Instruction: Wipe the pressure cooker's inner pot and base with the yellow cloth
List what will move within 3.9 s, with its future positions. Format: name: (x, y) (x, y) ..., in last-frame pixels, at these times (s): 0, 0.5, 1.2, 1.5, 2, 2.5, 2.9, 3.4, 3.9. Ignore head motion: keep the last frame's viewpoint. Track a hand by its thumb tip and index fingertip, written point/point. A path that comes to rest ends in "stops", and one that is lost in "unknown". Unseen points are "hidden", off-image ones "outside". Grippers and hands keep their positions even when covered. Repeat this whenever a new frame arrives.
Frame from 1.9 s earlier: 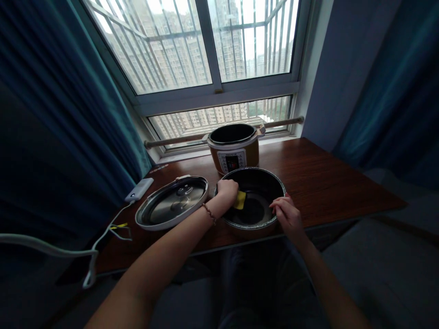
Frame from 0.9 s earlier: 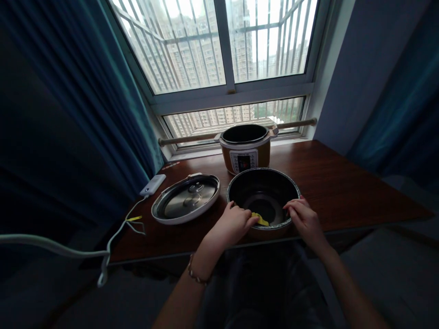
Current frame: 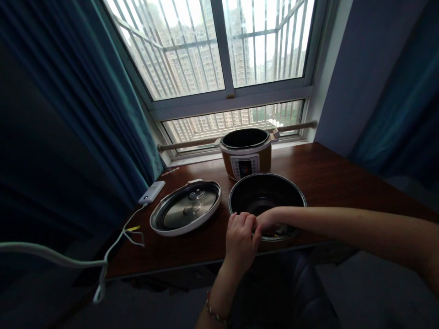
yellow cloth with black trim: (277, 228) (285, 226) (248, 185) (267, 176) (290, 201) (269, 230) (240, 230) (240, 226) (241, 216)
left hand: (259, 227)/(258, 221) (255, 226)/(257, 231) (254, 228)/(260, 229) (254, 227)/(259, 227) (254, 226)/(258, 225) (255, 226)/(260, 216) (240, 235)/(243, 218) (265, 236)/(265, 230) (242, 207)/(242, 214)
right hand: (255, 234)/(256, 236) (289, 226)/(290, 220) (261, 192)/(261, 197) (275, 189)/(274, 193) (292, 213)/(291, 208) (270, 230)/(273, 234) (246, 238)/(241, 233) (288, 215)/(280, 205) (299, 215)/(292, 197)

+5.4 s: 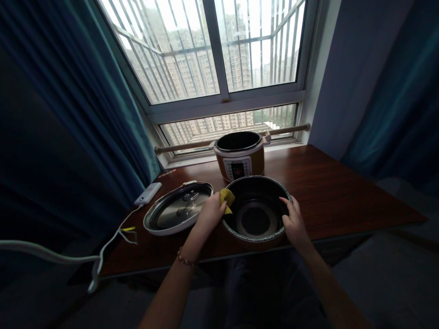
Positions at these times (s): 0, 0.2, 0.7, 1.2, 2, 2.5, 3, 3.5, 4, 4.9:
yellow cloth with black trim: (226, 200) (226, 216) (231, 229) (228, 241) (294, 229) (326, 233) (297, 235) (299, 213) (293, 201) (246, 215)
gold inner pot with black lining: (257, 210) (257, 210) (255, 210) (255, 210) (253, 210) (254, 209) (245, 209) (258, 207) (260, 200) (256, 201)
left hand: (225, 202)/(224, 199) (227, 217)/(224, 218) (232, 233)/(225, 227) (214, 238)/(219, 230) (223, 231)/(224, 216) (289, 247)/(280, 240) (266, 230)/(268, 234) (248, 222)/(253, 225) (245, 219)/(249, 223) (239, 233)/(245, 238)
right hand: (286, 216)/(279, 199) (286, 216)/(279, 199) (262, 224)/(258, 206) (228, 247)/(227, 228) (306, 225)/(301, 214) (344, 232)/(331, 229) (312, 233)/(302, 231) (297, 218)/(291, 209) (290, 206)/(286, 202) (242, 237)/(236, 218)

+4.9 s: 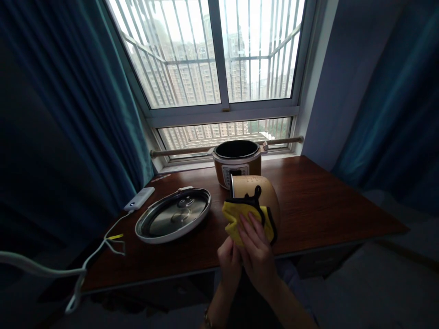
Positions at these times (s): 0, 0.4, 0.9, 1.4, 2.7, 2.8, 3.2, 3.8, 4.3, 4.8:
yellow cloth with black trim: (247, 221) (272, 212) (284, 220) (281, 220) (280, 225) (280, 225) (269, 220) (281, 219) (281, 225) (266, 222)
gold inner pot with black lining: (255, 208) (257, 214) (255, 213) (255, 214) (255, 217) (255, 217) (255, 219) (255, 222) (257, 220) (257, 219)
left hand: (239, 240)/(243, 245) (239, 253)/(243, 242) (238, 255)/(239, 239) (240, 250)/(246, 244) (239, 263)/(237, 242) (239, 259)/(237, 239) (244, 262)/(247, 244) (243, 272)/(246, 253) (241, 267)/(240, 246) (243, 265)/(247, 254)
right hand: (242, 244)/(238, 224) (270, 226)/(268, 209) (283, 227)/(285, 215) (282, 235)/(284, 217) (283, 237)/(286, 218) (283, 237)/(287, 219) (262, 238)/(260, 217) (285, 219)/(283, 203) (285, 231)/(286, 214) (258, 241)/(255, 220)

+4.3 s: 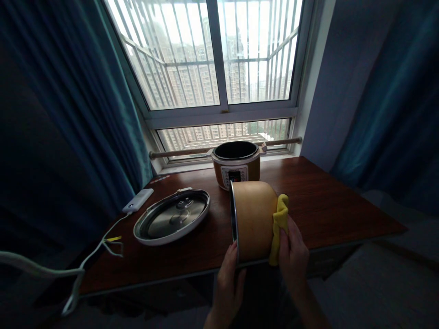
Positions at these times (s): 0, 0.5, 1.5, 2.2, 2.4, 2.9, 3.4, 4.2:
yellow cloth with black trim: (279, 226) (264, 222) (277, 216) (258, 214) (254, 212) (284, 217) stops
left hand: (240, 268)/(238, 247) (242, 266)/(246, 255) (242, 269)/(245, 255) (246, 274)/(252, 259) (246, 275)/(251, 260) (243, 268)/(245, 251) (245, 260)/(249, 247) (249, 276)/(253, 258)
right hand: (284, 232)/(284, 215) (256, 242)/(253, 221) (281, 218)/(279, 201) (252, 229)/(244, 212) (248, 223)/(240, 209) (291, 213)/(287, 202) (288, 222)/(287, 205) (292, 216)/(288, 205)

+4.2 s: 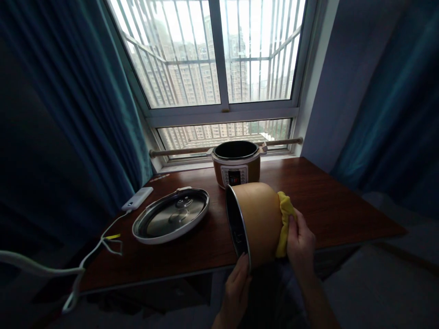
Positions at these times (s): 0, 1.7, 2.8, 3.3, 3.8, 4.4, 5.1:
yellow cloth with black trim: (284, 221) (274, 218) (259, 178) (254, 170) (266, 171) (264, 193) (262, 198)
gold inner pot with black lining: (254, 224) (251, 226) (243, 222) (250, 213) (258, 210) stops
left hand: (247, 277)/(251, 260) (270, 280)/(276, 263) (256, 267)/(259, 276) (277, 248)/(279, 257) (284, 237)/(286, 246) (254, 244)/(257, 236) (260, 214)/(254, 197)
right hand: (291, 218)/(287, 207) (276, 234)/(268, 212) (267, 186)/(261, 178) (260, 180)/(257, 172) (270, 174)/(269, 170) (244, 205)/(242, 192) (290, 216)/(292, 201)

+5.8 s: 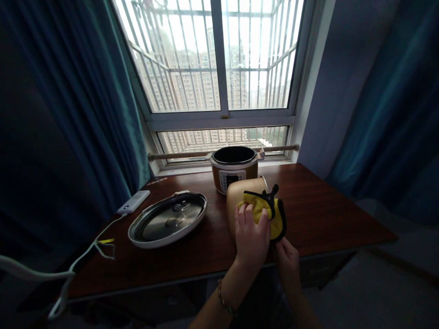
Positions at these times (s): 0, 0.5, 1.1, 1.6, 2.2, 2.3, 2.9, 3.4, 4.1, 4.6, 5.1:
yellow cloth with black trim: (264, 212) (231, 207) (254, 206) (250, 216) (233, 187) (231, 186) (238, 203) (238, 223) (240, 184) (238, 190) (237, 198)
gold inner pot with black lining: (252, 212) (251, 210) (250, 208) (250, 208) (246, 205) (246, 205) (245, 203) (245, 201) (248, 205) (245, 212) (244, 209)
left hand: (266, 221)/(265, 211) (230, 216)/(233, 202) (270, 226)/(272, 211) (264, 233)/(268, 217) (243, 186)/(244, 178) (240, 183)/(240, 177) (252, 216)/(254, 201) (245, 236)/(252, 229) (251, 187)/(254, 178) (250, 195)/(253, 185) (250, 208)/(251, 194)
right hand: (274, 238)/(268, 239) (273, 231)/(266, 229) (276, 229)/(271, 234) (274, 223)/(268, 228) (263, 205)/(260, 213) (263, 204)/(260, 213) (259, 183)/(257, 193) (259, 181)/(259, 191) (266, 198)/(259, 203) (263, 216)/(259, 228) (258, 206)/(250, 205)

